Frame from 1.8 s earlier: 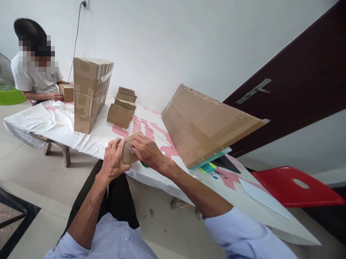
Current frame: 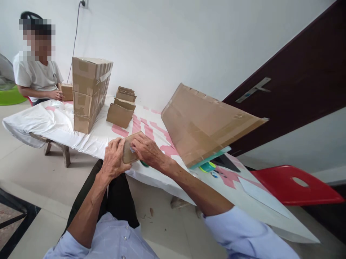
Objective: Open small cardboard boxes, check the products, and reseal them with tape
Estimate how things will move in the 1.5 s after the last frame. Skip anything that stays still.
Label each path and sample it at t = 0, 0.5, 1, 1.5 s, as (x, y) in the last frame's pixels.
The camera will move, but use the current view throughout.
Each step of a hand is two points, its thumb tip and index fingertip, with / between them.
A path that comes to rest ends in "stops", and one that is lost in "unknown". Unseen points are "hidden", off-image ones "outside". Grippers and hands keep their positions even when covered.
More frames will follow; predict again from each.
small white sticker: (132, 150) (132, 150) (132, 150) (141, 144)
right hand: (132, 145)/(130, 149) (132, 145)/(131, 149) (133, 146)/(131, 151) (143, 141)/(144, 146)

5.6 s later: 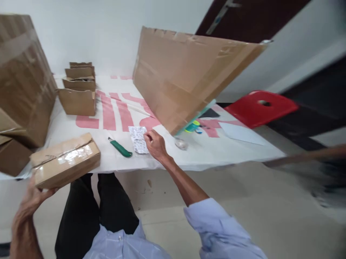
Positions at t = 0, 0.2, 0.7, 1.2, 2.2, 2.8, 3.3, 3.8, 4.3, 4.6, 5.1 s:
small cardboard box: hidden (71, 162) (78, 167) (78, 171) (71, 180) (69, 182) (66, 185) (70, 181) (67, 176) (66, 176) (68, 178)
green utility knife: (121, 147) (121, 147) (121, 147) (119, 147) (116, 145) (76, 184) (69, 178) (117, 143) (113, 153) hidden hidden
right hand: (144, 137)/(143, 140) (122, 149)/(119, 147) (106, 165)/(104, 156) (105, 169)/(105, 157) (118, 146)/(116, 144) (84, 177)/(79, 176) (74, 176)/(76, 167) (112, 146)/(112, 145) (110, 144)/(110, 144) (90, 164)/(87, 163) (89, 160)/(86, 164)

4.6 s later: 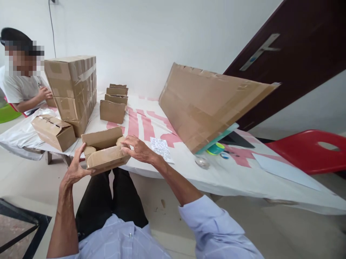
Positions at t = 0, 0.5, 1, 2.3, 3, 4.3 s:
small cardboard box: (105, 151) (106, 152) (108, 150) (111, 148) (113, 148) (115, 148)
left hand: (96, 169)/(86, 143) (96, 167)/(88, 144) (99, 157)/(92, 141) (105, 150)/(103, 142) (111, 151)/(108, 142) (110, 148)/(111, 141)
right hand: (123, 147)/(120, 146) (124, 143)/(121, 146) (126, 140)/(123, 145) (128, 140)/(124, 145) (126, 141)/(126, 144) (132, 152)/(128, 154)

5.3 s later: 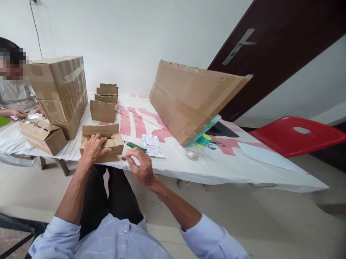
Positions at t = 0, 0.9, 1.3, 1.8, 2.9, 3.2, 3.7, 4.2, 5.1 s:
small cardboard box: (103, 144) (105, 139) (107, 138) (104, 137) (102, 141) stops
crumpled ball of tape: (191, 154) (191, 154) (191, 154) (191, 154) (191, 154) (191, 154) (194, 146) (186, 149) (142, 165)
strip of clear tape: (121, 158) (185, 155) (198, 152) (194, 165) (143, 164) (147, 163) hidden hidden hidden
left hand: (109, 148)/(107, 142) (109, 142)/(111, 130) (108, 141)/(112, 127) (108, 142)/(105, 133) (146, 161)/(140, 161) (152, 162)/(143, 162) (147, 170)/(139, 168) (146, 172)/(141, 171) (148, 175)/(154, 169)
right hand: (127, 153)/(124, 156) (187, 155)/(185, 156) (199, 151)/(197, 152) (191, 161)/(194, 165) (141, 157)/(141, 155) (147, 162)/(145, 164) (198, 143)/(198, 145) (189, 148)/(190, 150) (147, 174)/(155, 172)

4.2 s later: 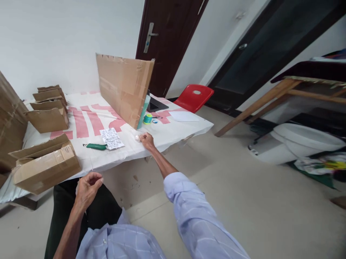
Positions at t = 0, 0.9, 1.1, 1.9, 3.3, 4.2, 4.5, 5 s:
crumpled ball of tape: (138, 137) (96, 177) (95, 186) (95, 187) (100, 179) (106, 175) (112, 169) (136, 137)
left hand: (104, 180)/(102, 180) (100, 187)/(106, 176) (95, 194)/(99, 180) (93, 194)/(92, 180) (94, 184)/(94, 175) (103, 180)/(104, 174) (101, 177)/(100, 168) (27, 185)/(19, 179)
right hand: (139, 136)/(141, 137) (100, 185)/(111, 177) (95, 192)/(107, 183) (96, 197)/(97, 179) (106, 184)/(98, 168) (105, 175)/(104, 174) (115, 161)/(114, 162) (136, 131)/(136, 131)

